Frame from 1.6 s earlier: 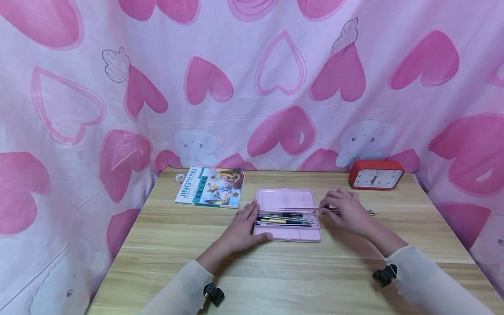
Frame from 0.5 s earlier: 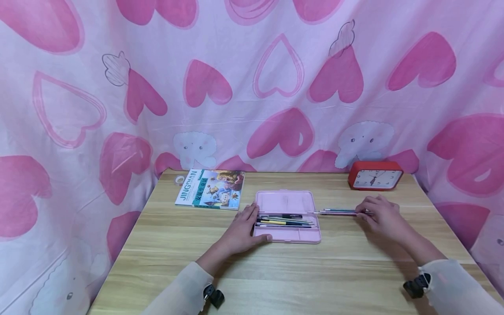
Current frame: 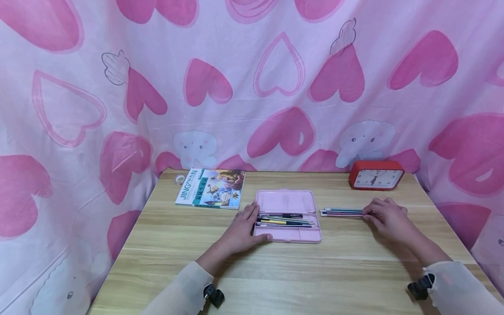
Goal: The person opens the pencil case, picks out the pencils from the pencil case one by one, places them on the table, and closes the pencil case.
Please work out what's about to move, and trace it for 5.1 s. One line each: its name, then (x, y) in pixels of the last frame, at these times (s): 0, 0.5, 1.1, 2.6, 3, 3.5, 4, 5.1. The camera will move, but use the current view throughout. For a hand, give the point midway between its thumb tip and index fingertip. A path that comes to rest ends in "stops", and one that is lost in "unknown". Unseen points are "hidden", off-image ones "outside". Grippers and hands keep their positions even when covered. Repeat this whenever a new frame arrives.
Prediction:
right hand: (367, 220) (366, 220) (366, 221) (343, 208) (321, 208) (301, 220) stops

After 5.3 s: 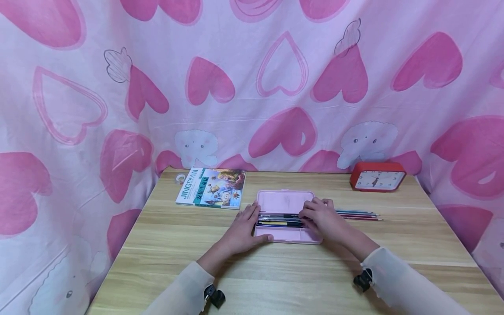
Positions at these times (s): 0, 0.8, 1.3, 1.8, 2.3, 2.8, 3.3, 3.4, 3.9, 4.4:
purple pencil: (287, 219) (303, 212) (325, 212) (348, 214) (357, 219) (356, 221) (357, 221) (357, 221) (351, 220) (351, 220)
right hand: (302, 223) (315, 216) (335, 214) (356, 217) (366, 222) (366, 224) (366, 224) (366, 224) (358, 219) (330, 212)

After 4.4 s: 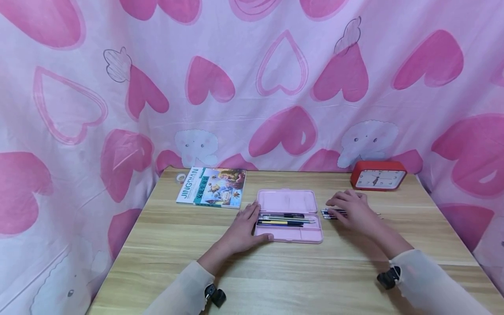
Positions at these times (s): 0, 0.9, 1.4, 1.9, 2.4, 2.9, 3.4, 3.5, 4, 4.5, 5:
cream pencil: hidden hidden hidden hidden (286, 218) (288, 216) (297, 213) (306, 212) (328, 213) (352, 220) (357, 222)
right hand: (331, 211) (306, 225) (307, 226) (305, 225) (305, 224) (308, 220) (317, 215) (320, 215) (342, 215) (364, 220) (368, 225)

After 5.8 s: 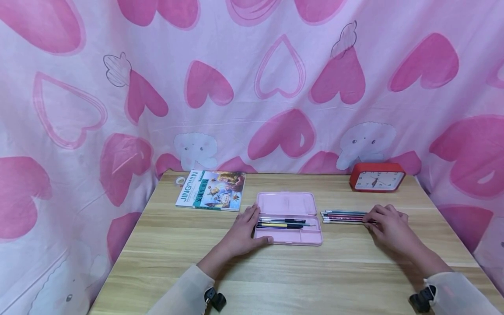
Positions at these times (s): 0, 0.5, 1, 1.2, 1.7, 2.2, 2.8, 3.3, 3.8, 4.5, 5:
light teal pencil: hidden hidden hidden hidden hidden (287, 222) (287, 222) (287, 221) (291, 217) (316, 213) (338, 217)
right hand: (367, 227) (366, 226) (346, 215) (335, 212) (311, 221) (306, 229) (305, 228) (305, 227) (310, 224) (331, 218) (356, 222)

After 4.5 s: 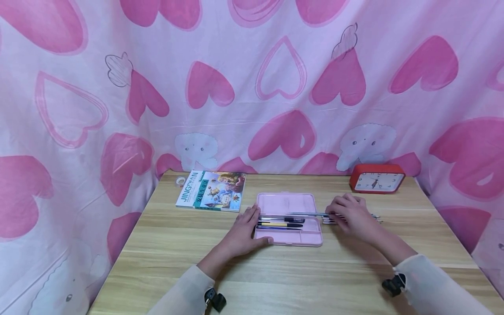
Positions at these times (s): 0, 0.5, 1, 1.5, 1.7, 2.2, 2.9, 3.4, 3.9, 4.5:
light teal pencil: (317, 214) (339, 217) (351, 223) (352, 226) (352, 226) (361, 225) stops
right hand: (331, 219) (356, 223) (365, 229) (368, 231) (366, 230) (321, 225) (308, 237) (305, 234) (307, 218) (310, 192)

